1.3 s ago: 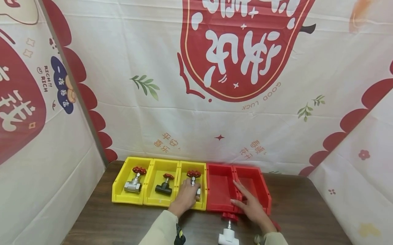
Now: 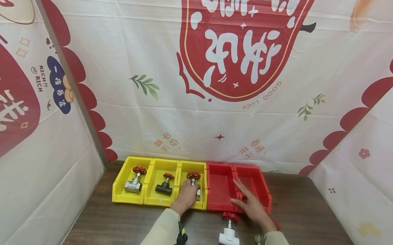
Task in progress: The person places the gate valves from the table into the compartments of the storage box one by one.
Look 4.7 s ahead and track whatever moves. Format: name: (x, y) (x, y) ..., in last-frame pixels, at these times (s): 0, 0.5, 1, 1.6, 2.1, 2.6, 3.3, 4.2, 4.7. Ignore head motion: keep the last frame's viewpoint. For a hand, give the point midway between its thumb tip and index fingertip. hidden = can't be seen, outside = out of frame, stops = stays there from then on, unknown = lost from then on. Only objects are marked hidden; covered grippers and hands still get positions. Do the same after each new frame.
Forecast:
left hand: (207, 193) (206, 193) (206, 193) (205, 193) (204, 189) (191, 184) (190, 187) stops
right hand: (239, 190) (239, 190) (239, 190) (238, 189) (239, 189) (239, 190) (238, 189) (242, 189) (243, 198)

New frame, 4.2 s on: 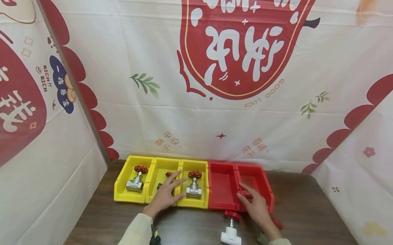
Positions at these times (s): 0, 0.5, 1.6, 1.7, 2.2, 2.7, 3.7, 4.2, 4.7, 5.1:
white plastic gate valve with red handle: (232, 230) (232, 230) (232, 230) (232, 230) (231, 229) (231, 230) (231, 230) (229, 227) (228, 222) (226, 217)
right hand: (244, 188) (245, 197) (235, 236) (235, 238) (229, 236) (229, 236) (230, 237) (228, 234) (225, 228) (224, 220)

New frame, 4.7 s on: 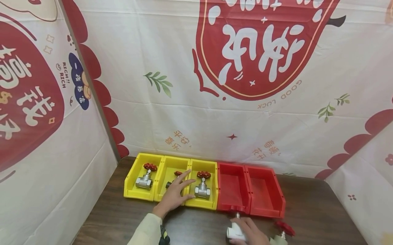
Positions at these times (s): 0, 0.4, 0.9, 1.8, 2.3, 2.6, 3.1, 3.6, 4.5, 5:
white plastic gate valve with red handle: (237, 225) (236, 220) (235, 210) (232, 193) (230, 189) stops
right hand: (235, 231) (233, 223) (234, 214) (232, 197) (229, 192) stops

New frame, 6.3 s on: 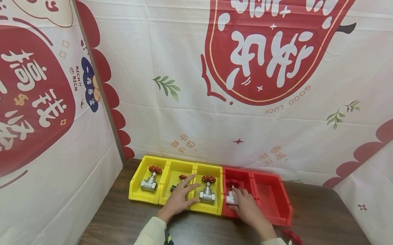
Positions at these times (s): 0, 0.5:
right hand: (236, 199) (243, 206)

